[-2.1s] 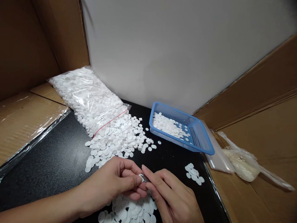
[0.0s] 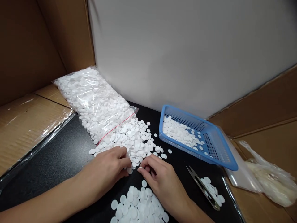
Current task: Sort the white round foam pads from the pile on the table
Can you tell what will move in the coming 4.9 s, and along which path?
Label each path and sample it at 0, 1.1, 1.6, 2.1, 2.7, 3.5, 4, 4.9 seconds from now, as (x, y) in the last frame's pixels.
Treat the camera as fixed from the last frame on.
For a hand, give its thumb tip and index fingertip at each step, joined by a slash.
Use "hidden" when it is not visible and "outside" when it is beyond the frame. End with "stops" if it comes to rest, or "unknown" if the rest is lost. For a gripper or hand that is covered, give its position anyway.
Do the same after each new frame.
metal thread snips: (203, 188) (203, 188) (203, 188) (203, 188) (203, 188) (203, 188) (196, 175) (174, 198)
white round foam pad: hidden hidden hidden hidden hidden (134, 180) (139, 182) (152, 190)
left hand: (126, 168)/(129, 173) (130, 163)/(128, 172) (128, 159)/(129, 166) (128, 179)/(128, 188) (131, 188)/(129, 197) (132, 182)/(129, 185) (149, 189)/(133, 183) (164, 190)/(153, 190)
right hand: (143, 167)/(142, 174) (140, 162)/(135, 161) (145, 163)/(142, 168) (151, 169)/(151, 175) (152, 166)/(148, 171) (149, 176)/(148, 179) (189, 176)/(188, 175) (177, 201)/(165, 177)

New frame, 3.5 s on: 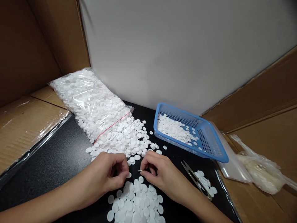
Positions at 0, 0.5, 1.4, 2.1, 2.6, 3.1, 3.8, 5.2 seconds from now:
metal thread snips: (197, 180) (188, 169) (164, 189) (155, 194) (154, 195) (187, 168) (198, 184) (198, 184)
white round foam pad: (129, 175) (132, 176) (145, 183) (151, 194) (151, 196) (148, 216) (156, 210) hidden
left hand: (126, 177)/(123, 181) (141, 182)/(127, 178) (154, 182)/(146, 183) (165, 198)/(158, 200) (168, 205)/(156, 202) (143, 220)/outside (169, 222)/(160, 219) (120, 169)/(123, 175)
right hand: (144, 172)/(142, 174) (182, 170)/(181, 169) (168, 192)/(156, 170) (164, 199)/(151, 179) (163, 200)/(150, 182) (188, 168)/(182, 159) (163, 208)/(153, 215) (142, 168)/(140, 175)

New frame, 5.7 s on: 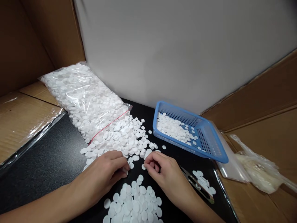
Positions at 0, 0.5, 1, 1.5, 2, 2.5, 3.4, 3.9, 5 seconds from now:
left hand: (123, 169)/(127, 176) (118, 154)/(127, 159) (121, 159)/(124, 167) (119, 175)/(123, 181) (117, 162)/(123, 170) (125, 163)/(124, 171) (121, 172)/(125, 169) (127, 165)/(123, 172) (120, 156)/(128, 161)
right hand: (149, 163)/(147, 170) (145, 172)/(139, 176) (136, 166)/(132, 170) (139, 171)/(136, 174) (137, 171)/(136, 174) (136, 170)/(134, 169) (135, 164)/(133, 161) (141, 163)/(139, 163) (151, 161)/(151, 170)

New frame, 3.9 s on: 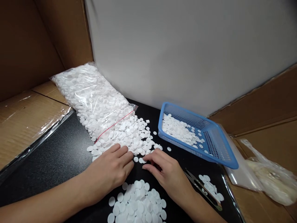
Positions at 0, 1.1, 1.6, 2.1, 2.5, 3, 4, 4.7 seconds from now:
metal thread snips: (204, 190) (204, 190) (204, 190) (204, 190) (204, 190) (204, 190) hidden (175, 199)
white round foam pad: hidden hidden hidden hidden hidden hidden (165, 185) (168, 196)
left hand: (132, 164)/(128, 171) (125, 155)/(133, 160) (124, 165)/(130, 176) (119, 180)/(131, 189) (121, 169)/(131, 177) (125, 164)/(131, 172) (178, 189)/(165, 178) (187, 201)/(172, 199)
right hand: (145, 163)/(143, 163) (156, 161)/(156, 170) (149, 168)/(146, 174) (143, 164)/(138, 163) (146, 165)/(144, 169) (147, 172)/(141, 167) (203, 185)/(184, 161) (182, 203)/(167, 179)

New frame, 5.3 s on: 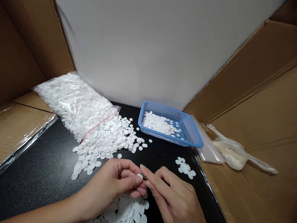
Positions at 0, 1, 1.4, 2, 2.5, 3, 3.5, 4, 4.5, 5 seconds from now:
metal thread snips: (144, 177) (166, 156) (172, 165) stops
left hand: (151, 177)/(146, 181) (115, 154)/(119, 159) (116, 172)/(119, 178) (118, 162)/(126, 161) (119, 163)/(125, 163) (113, 165)/(119, 168) (108, 157)/(117, 159) (119, 164)/(121, 165) (119, 156)/(122, 164) (112, 151)/(115, 157)
right hand: (152, 182)/(140, 165) (165, 157)/(163, 151) (134, 149)/(133, 150) (124, 166)/(126, 165) (127, 163)/(128, 162) (136, 162)/(138, 167) (128, 163)/(126, 164) (138, 157)/(134, 160) (142, 159)/(135, 166) (131, 159)/(126, 162)

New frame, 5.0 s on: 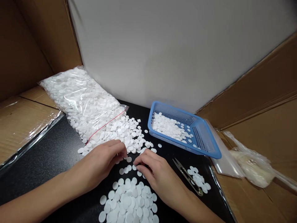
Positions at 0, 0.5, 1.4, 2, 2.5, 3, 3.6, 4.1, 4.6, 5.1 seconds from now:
metal thread snips: (188, 177) (188, 177) (188, 177) (186, 176) (185, 165) (179, 172) (168, 185) (167, 186) (166, 186) hidden
white round foam pad: hidden hidden hidden hidden hidden (161, 181) (161, 182) (162, 185) (163, 187) (164, 185)
left hand: (119, 154)/(122, 162) (122, 169)/(125, 175) (111, 156)/(122, 161) (120, 159)/(132, 164) (134, 163)/(138, 170) (176, 186)/(163, 181) (177, 186)/(168, 187) (181, 190)/(170, 194) (180, 191)/(169, 193) (172, 178)/(167, 185)
right hand: (139, 164)/(134, 168) (133, 169)/(131, 174) (142, 171)/(131, 176) (184, 164)/(178, 166) (183, 165)/(177, 164) (184, 172)/(171, 151) (172, 190)/(159, 168) (171, 190)/(158, 169) (171, 193)/(160, 171) (186, 174)/(173, 159)

